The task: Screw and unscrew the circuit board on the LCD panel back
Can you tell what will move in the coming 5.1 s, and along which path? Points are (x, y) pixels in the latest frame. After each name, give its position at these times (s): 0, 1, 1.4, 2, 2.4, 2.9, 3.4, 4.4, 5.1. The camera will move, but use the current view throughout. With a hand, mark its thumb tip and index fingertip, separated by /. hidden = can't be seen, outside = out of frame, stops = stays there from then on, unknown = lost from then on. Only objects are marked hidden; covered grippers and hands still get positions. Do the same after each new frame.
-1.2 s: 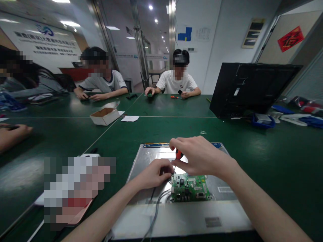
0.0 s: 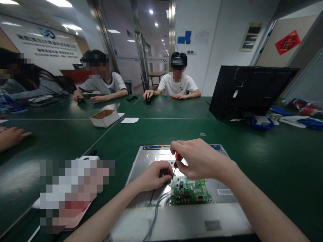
right hand: (179, 162)/(176, 158) (177, 162)/(176, 156) (173, 160)/(177, 156) (176, 164)/(177, 157) (175, 163)/(177, 157) (173, 161)/(174, 158) (171, 163)/(172, 158) (170, 164)/(172, 159) (174, 166)/(173, 161)

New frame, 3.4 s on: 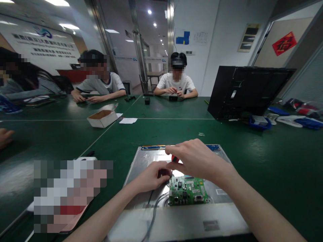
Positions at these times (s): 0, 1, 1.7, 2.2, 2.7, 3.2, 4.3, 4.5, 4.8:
right hand: (169, 164)/(170, 158) (169, 165)/(170, 160) (172, 167)/(171, 162) (168, 164)/(173, 162) (170, 160)/(175, 160) (169, 164)/(172, 161) (166, 158)/(175, 159) (170, 160)/(171, 159) (171, 164)/(173, 160)

